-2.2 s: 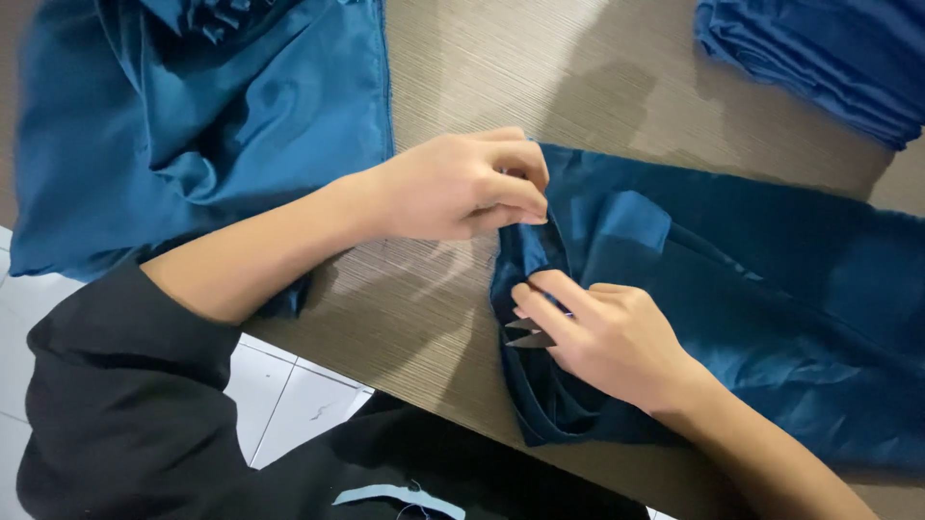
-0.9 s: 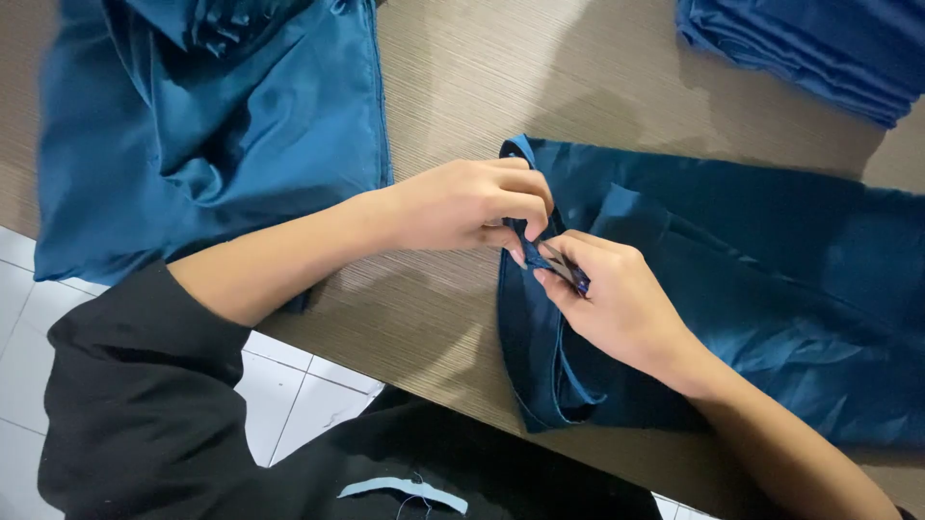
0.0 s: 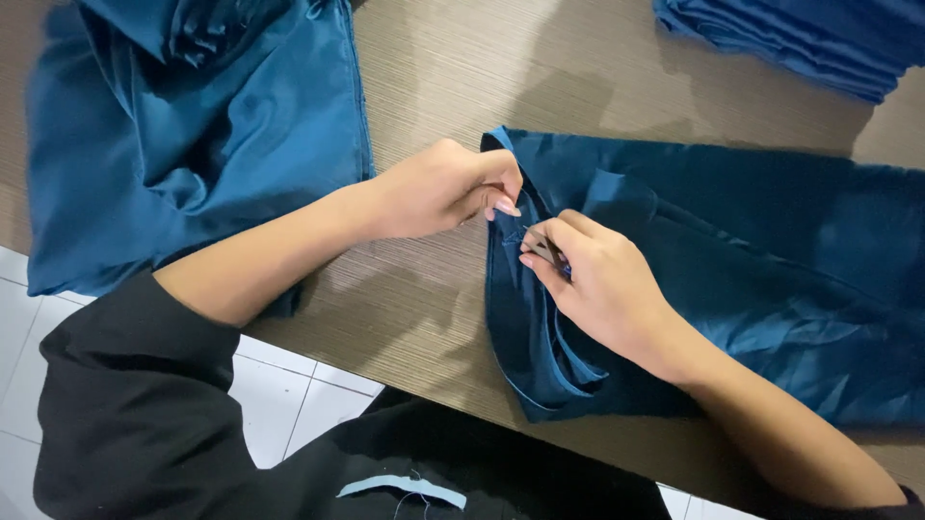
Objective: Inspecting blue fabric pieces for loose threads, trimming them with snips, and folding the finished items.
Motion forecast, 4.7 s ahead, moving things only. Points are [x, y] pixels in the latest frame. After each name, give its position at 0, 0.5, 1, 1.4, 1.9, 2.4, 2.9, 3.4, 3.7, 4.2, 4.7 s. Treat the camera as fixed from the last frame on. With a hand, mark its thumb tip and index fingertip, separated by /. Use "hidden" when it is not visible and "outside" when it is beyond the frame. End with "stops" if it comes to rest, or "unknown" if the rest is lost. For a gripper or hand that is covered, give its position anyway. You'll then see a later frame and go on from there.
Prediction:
blue-handled thread snips: [555, 259] [540, 244] [525, 230] [524, 230] [522, 230] [524, 229] [522, 252] [545, 246] [548, 239] [547, 237] [528, 251]
left hand: [510, 201]/[505, 198] [511, 206]/[506, 196] [510, 213]/[508, 199] [509, 214]/[506, 201] [510, 214]/[505, 200] [513, 216]/[506, 203] [419, 238]/[431, 257] [474, 256]/[510, 195] [498, 242]/[514, 219] [504, 221]/[501, 222] [502, 219]/[493, 211]
right hand: [527, 256]/[536, 254] [533, 251]/[529, 241] [526, 236]/[521, 238] [525, 236]/[520, 239] [530, 238]/[525, 245] [531, 238]/[524, 245] [501, 275]/[518, 249] [525, 253]/[519, 239] [527, 251]/[517, 244] [532, 248]/[524, 242] [528, 266]/[528, 251]

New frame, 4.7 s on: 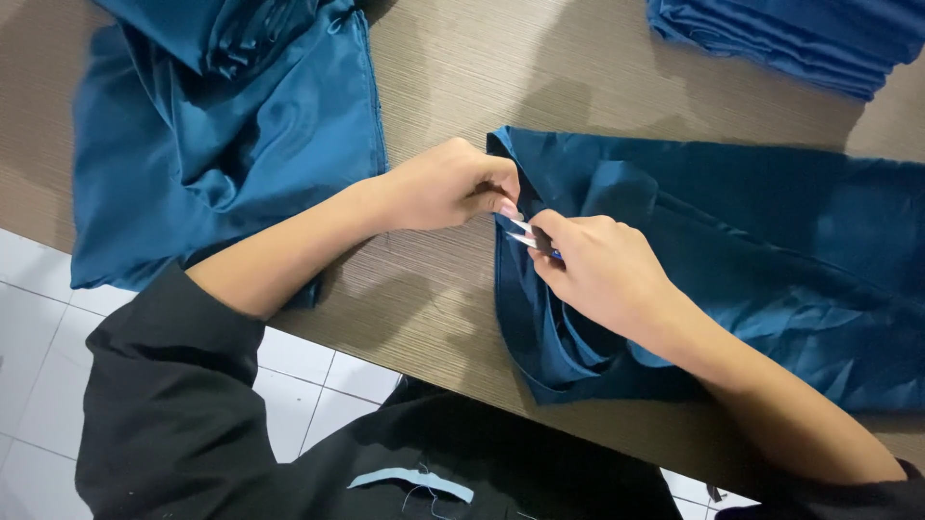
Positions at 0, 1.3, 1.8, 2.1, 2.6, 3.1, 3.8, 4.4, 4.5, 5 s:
left hand: [514, 208]/[506, 200] [516, 206]/[506, 195] [517, 207]/[505, 197] [519, 205]/[509, 197] [516, 190]/[508, 186] [516, 201]/[464, 185] [510, 230]/[520, 188] [521, 213]/[523, 210] [521, 211]/[520, 206] [504, 187]/[510, 188]
right hand: [540, 253]/[539, 240] [540, 231]/[529, 236] [537, 231]/[527, 240] [534, 234]/[525, 236] [515, 251]/[531, 243] [536, 242]/[535, 225] stops

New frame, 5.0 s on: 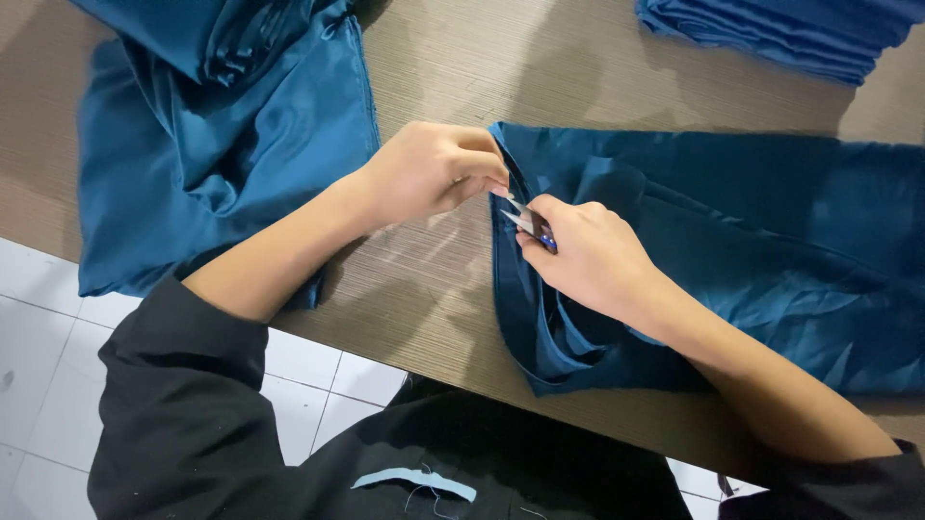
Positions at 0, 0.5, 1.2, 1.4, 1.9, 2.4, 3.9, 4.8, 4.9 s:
teal satin garment: [744, 263] [744, 263] [744, 265] [746, 264] [748, 266] [731, 263] [725, 263] [629, 199] [629, 199]
blue-handled thread snips: [533, 225] [530, 224] [515, 204] [515, 200] [539, 215] [622, 208] hidden [861, 424] [869, 409]
left hand: [495, 182]/[500, 182] [486, 170]/[509, 174] [491, 174]/[517, 178] [494, 162]/[511, 164] [473, 107]/[463, 89] [502, 214]/[491, 194] [493, 119]/[487, 100] [444, 49]/[435, 28] [481, 116]/[459, 52]
right hand: [524, 239]/[529, 216] [515, 232]/[526, 218] [519, 214]/[524, 209] [517, 216]/[526, 211] [535, 240]/[550, 206] [588, 213]/[599, 183] [496, 388]/[516, 347] [839, 382]/[866, 364] [846, 377]/[882, 354]

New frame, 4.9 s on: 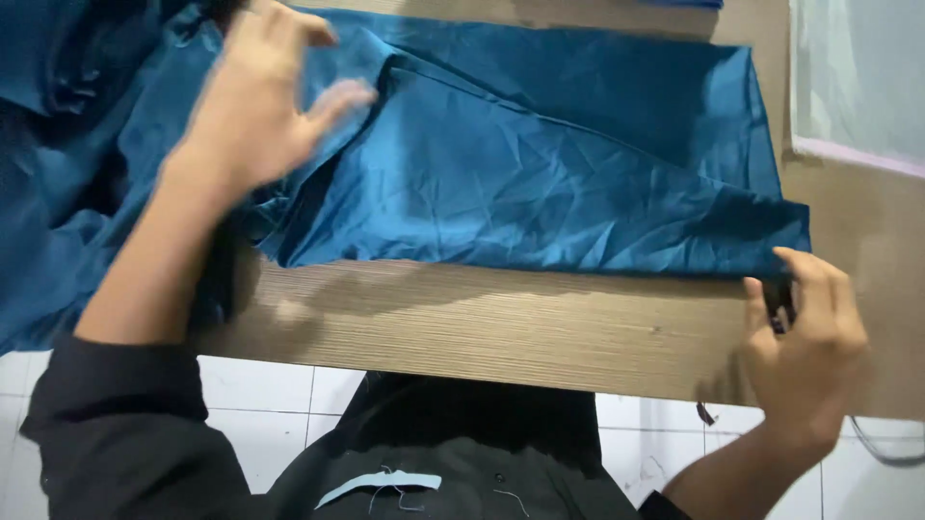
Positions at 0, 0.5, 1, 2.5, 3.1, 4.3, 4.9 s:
teal satin garment: [526, 156] [515, 157] [537, 157] [527, 164] [551, 162] [543, 152] [553, 155]
blue-handled thread snips: [781, 306] [796, 272] [833, 274] hidden [889, 319] stops
left hand: [364, 97]/[327, 36] [258, 75]/[230, 16] [366, 216]/[342, 128] [356, 92]/[350, 73] [353, 63]/[341, 47] [347, 29]/outside [415, 123]/[381, 48]
right hand: [756, 282]/[781, 254] [781, 254]/[810, 227] [794, 265]/[828, 239] [790, 232]/[796, 222] [824, 217]/[828, 210] [790, 188]/[800, 171] [783, 188]/[807, 165]

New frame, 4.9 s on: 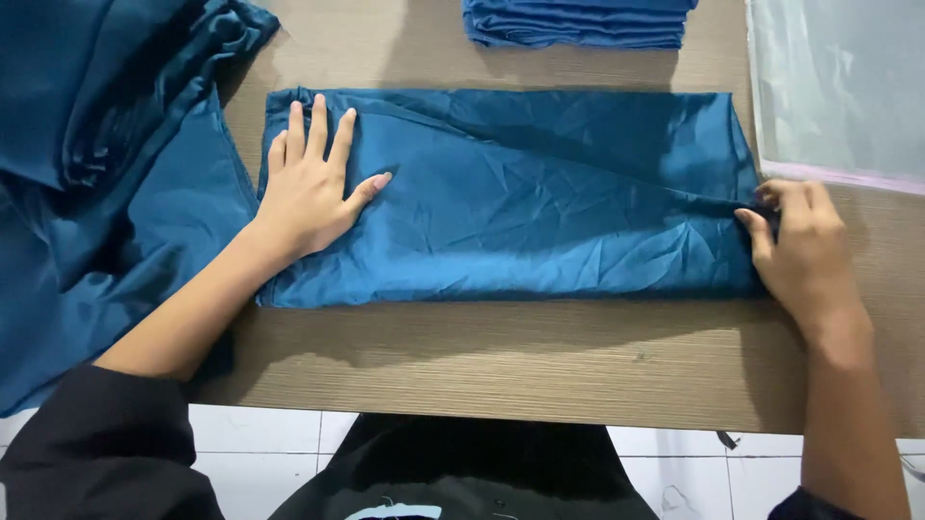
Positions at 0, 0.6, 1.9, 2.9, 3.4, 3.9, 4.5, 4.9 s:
teal satin garment: [513, 198] [527, 205] [523, 195] [503, 193] [528, 197] [598, 205] [428, 200] [422, 192]
left hand: [381, 178]/[349, 112] [378, 177]/[347, 111] [348, 248]/[320, 183] [424, 269]/[433, 210] [527, 220]/[531, 160] [595, 61]/[642, 64] [335, 162]/[345, 142] [343, 189]/[344, 187]
right hand: [743, 213]/[762, 190] [428, 353]/[409, 262] [721, 259]/[771, 207] [741, 239]/[779, 203] [775, 223]/[773, 205] [807, 91]/[837, 110] [402, 208]/[407, 183] [457, 287]/[435, 277]

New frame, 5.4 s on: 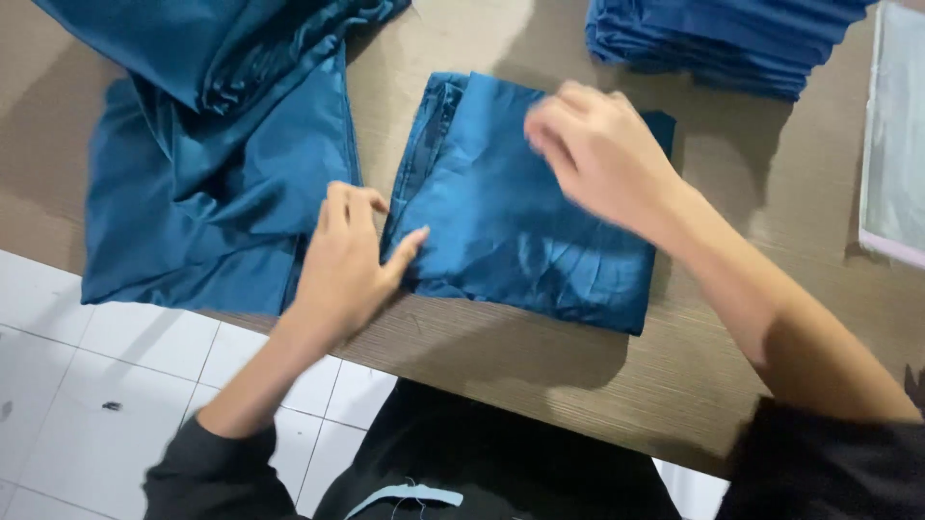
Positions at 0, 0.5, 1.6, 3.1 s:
teal satin garment: [528, 205] [521, 205] [492, 194] [519, 188]
left hand: [422, 234]/[380, 213] [397, 229]/[392, 225] [390, 255]/[403, 213] [404, 219]/[459, 206]
right hand: [540, 130]/[540, 141] [469, 51]/[467, 50] [390, 97]/[413, 47] [643, 176]/[632, 167]

